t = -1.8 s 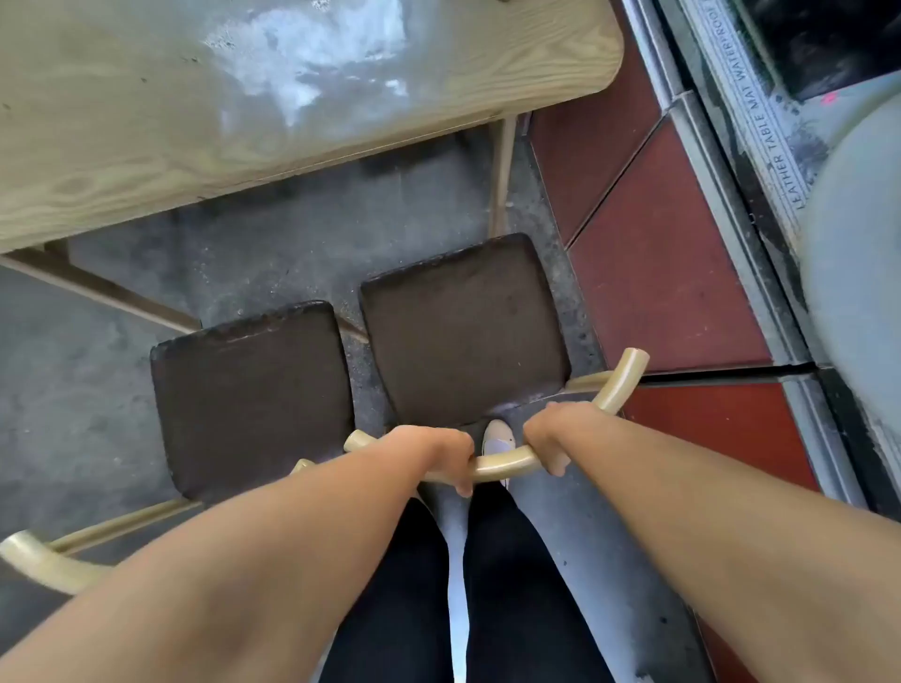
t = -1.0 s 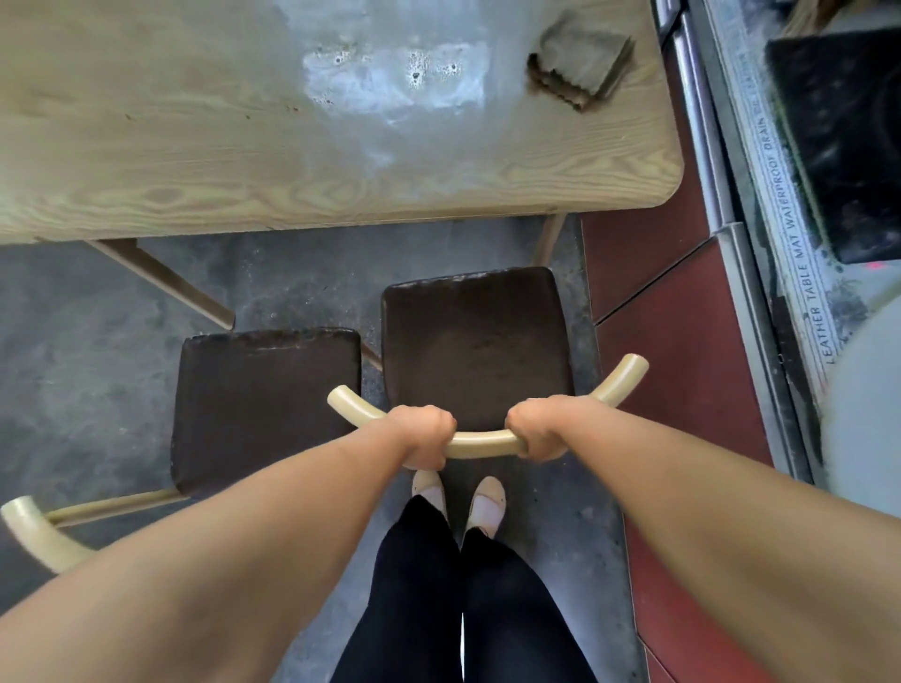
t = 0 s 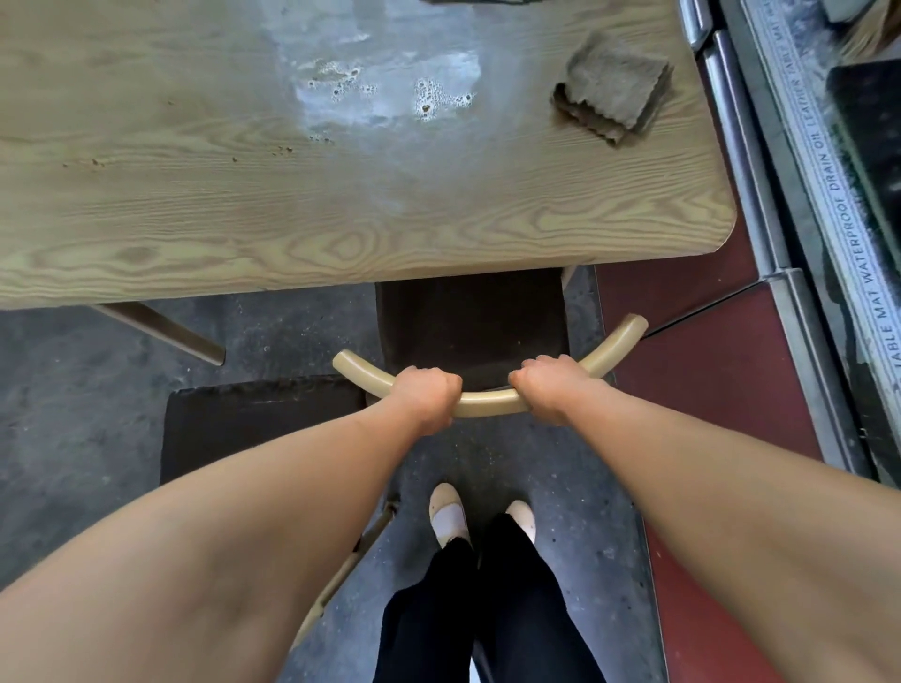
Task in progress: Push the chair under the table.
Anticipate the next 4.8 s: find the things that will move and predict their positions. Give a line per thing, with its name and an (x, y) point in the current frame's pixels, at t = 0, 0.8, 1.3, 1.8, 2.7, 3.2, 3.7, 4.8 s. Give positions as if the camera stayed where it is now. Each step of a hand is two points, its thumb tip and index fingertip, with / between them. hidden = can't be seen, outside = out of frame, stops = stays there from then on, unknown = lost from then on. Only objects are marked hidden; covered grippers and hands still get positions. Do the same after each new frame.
wooden chair with dark brown seat: (473, 338) (478, 336) (477, 329) (474, 308) (476, 306) (467, 310) stops
left hand: (445, 405)/(450, 391) (444, 374)/(447, 410) (441, 375)/(434, 382) (425, 312)/(420, 328) (439, 303)/(422, 322) (421, 328)/(419, 326) (337, 396)/(353, 379) (107, 645)/(145, 616)
right hand: (542, 404)/(519, 390) (549, 375)/(578, 400) (538, 358)/(551, 365) (529, 304)/(527, 309) (521, 302)/(528, 314) (510, 328)/(516, 344) (440, 380)/(447, 399) (196, 657)/outside

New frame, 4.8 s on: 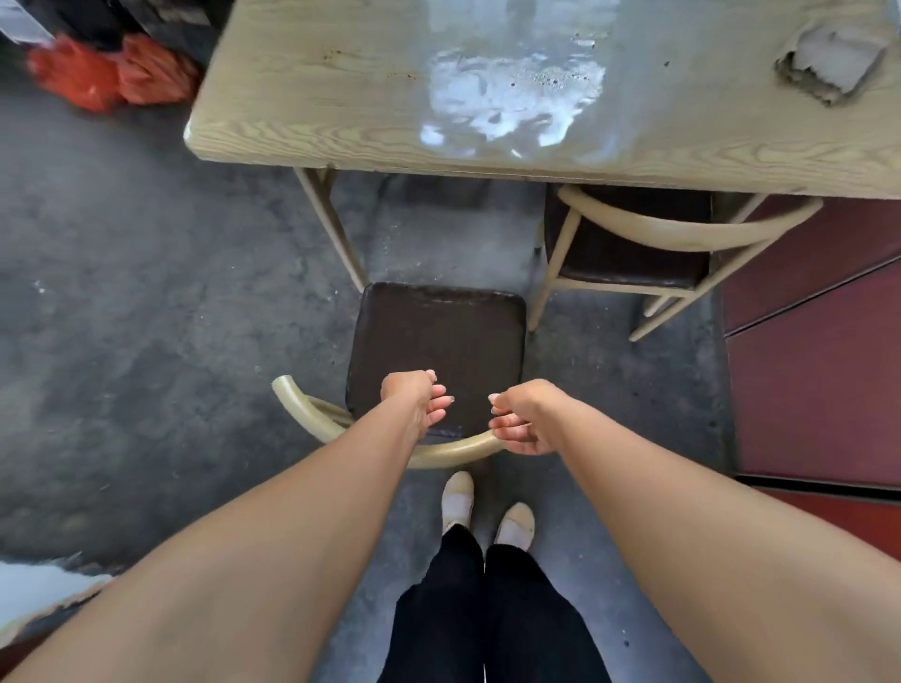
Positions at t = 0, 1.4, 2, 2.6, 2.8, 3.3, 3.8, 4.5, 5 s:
wooden chair with dark brown seat: (439, 359) (420, 362) (416, 286) (411, 227) (409, 211) (400, 201) (392, 191) (370, 156) (370, 156)
left hand: (425, 381)/(439, 376) (362, 415)/(355, 412) (366, 321)/(357, 330) (375, 234)/(366, 248) (377, 208)/(367, 221) (376, 198)/(367, 216) (370, 192)/(362, 211) (358, 183)/(357, 204) (335, 155)/(346, 171)
right hand: (490, 398)/(493, 413) (409, 422)/(427, 431) (416, 328)/(434, 343) (416, 236)/(435, 253) (415, 207)/(431, 225) (414, 201)/(418, 214) (411, 198)/(414, 211) (407, 187)/(414, 220) (383, 158)/(385, 178)

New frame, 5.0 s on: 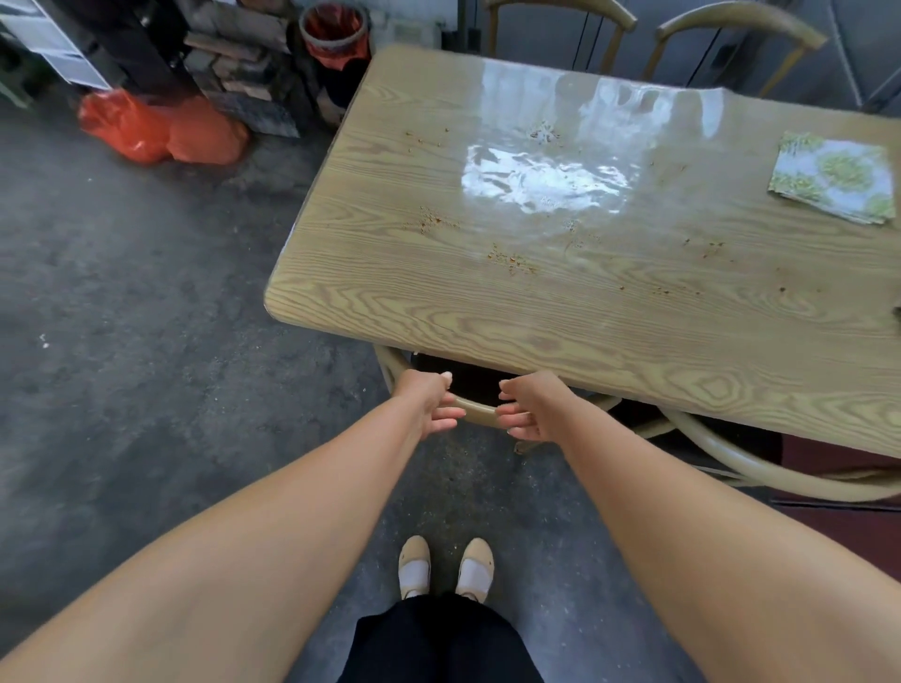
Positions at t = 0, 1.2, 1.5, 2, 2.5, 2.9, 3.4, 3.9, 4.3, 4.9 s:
left hand: (448, 379)/(451, 385) (256, 211)/(255, 222) (259, 149)/(252, 152) (289, 60)/(289, 68) outside outside outside outside outside outside
right hand: (500, 386)/(496, 401) (294, 247)/(297, 258) (293, 190)/(291, 198) (322, 94)/(317, 99) (351, 26)/(350, 13) outside outside outside outside outside

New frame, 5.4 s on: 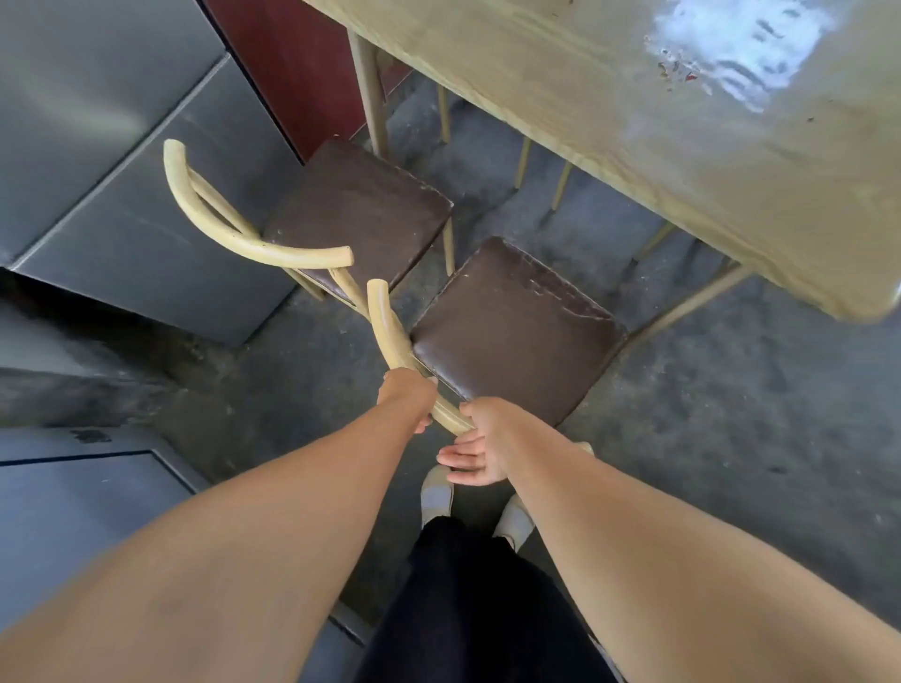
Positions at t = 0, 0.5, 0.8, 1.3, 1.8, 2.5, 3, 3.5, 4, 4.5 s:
wooden chair with dark brown seat: (510, 338) (509, 343) (512, 337) (536, 303) (578, 265) (586, 268) (583, 266) (584, 266) (594, 260) (594, 260)
left hand: (430, 379)/(419, 398) (436, 373)/(427, 395) (446, 363)/(438, 375) (481, 294)/(474, 309) (559, 236)/(545, 257) (582, 207)/(573, 232) (581, 190)/(558, 225) (572, 192)/(546, 212) (568, 192)/(559, 221) (497, 173)/(502, 192)
right hand: (461, 415)/(452, 445) (470, 407)/(465, 410) (479, 387)/(476, 399) (528, 328)/(520, 354) (601, 265)/(600, 292) (633, 237)/(629, 255) (636, 235)/(632, 248) (637, 229)/(631, 247) (626, 222)/(612, 250) (568, 192)/(548, 209)

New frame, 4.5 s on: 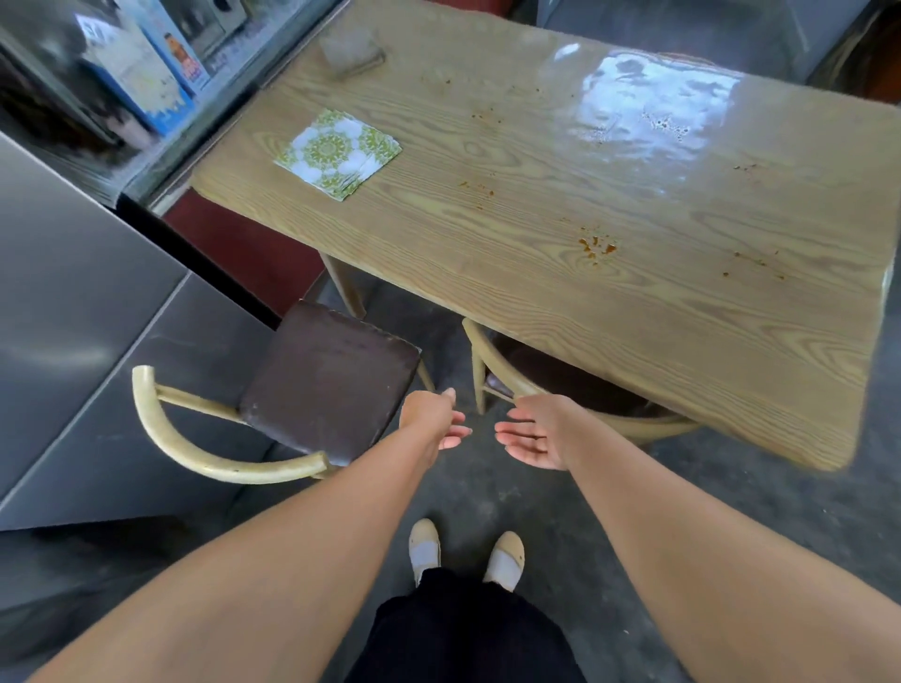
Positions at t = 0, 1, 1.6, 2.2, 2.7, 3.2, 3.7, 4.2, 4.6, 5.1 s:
wooden chair with dark brown seat: (327, 387) (327, 387) (314, 384) (307, 390) (307, 387) (314, 367) (331, 331) (353, 304) (355, 295) (351, 292)
left hand: (448, 390)/(456, 407) (201, 413)/(210, 427) (159, 434)/(162, 449) (164, 428)/(169, 445) (178, 426)/(178, 435) (193, 385)/(190, 394) (231, 335)/(226, 347) (286, 285)/(282, 299) (301, 261)/(301, 282) (303, 267)/(305, 282)
right hand: (517, 405)/(503, 418) (246, 425)/(232, 439) (185, 457)/(174, 478) (175, 448)/(178, 464) (198, 438)/(206, 456) (240, 408)/(249, 426) (274, 360)/(280, 379) (322, 303)/(328, 320) (335, 282)/(335, 300) (336, 284)/(340, 292)

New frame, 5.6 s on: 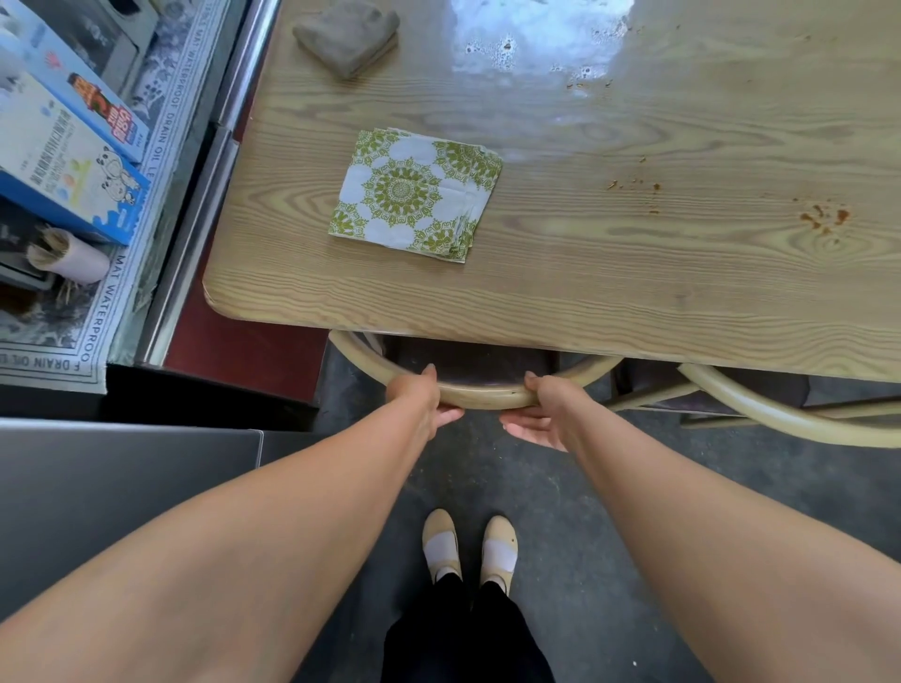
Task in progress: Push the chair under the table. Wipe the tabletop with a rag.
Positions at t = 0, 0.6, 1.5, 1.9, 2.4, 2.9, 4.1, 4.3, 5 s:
brown rag: (346, 37) (346, 37) (346, 37) (346, 37) (346, 37) (346, 37) (421, 47) (412, 40) (519, 52)
left hand: (440, 368)/(427, 384) (437, 365)/(430, 384) (428, 381)/(423, 391) (431, 377)/(441, 379) (463, 261)/(469, 268) (444, 147)/(447, 151) (443, 55)/(435, 54) (379, 45)/(376, 45) (438, 33)/(432, 43)
right hand: (519, 378)/(514, 396) (519, 376)/(510, 406) (519, 386)/(517, 404) (542, 376)/(540, 385) (576, 265)/(573, 275) (541, 158)/(534, 164) (478, 61)/(474, 56) (425, 42)/(416, 17) (489, 72)/(491, 59)

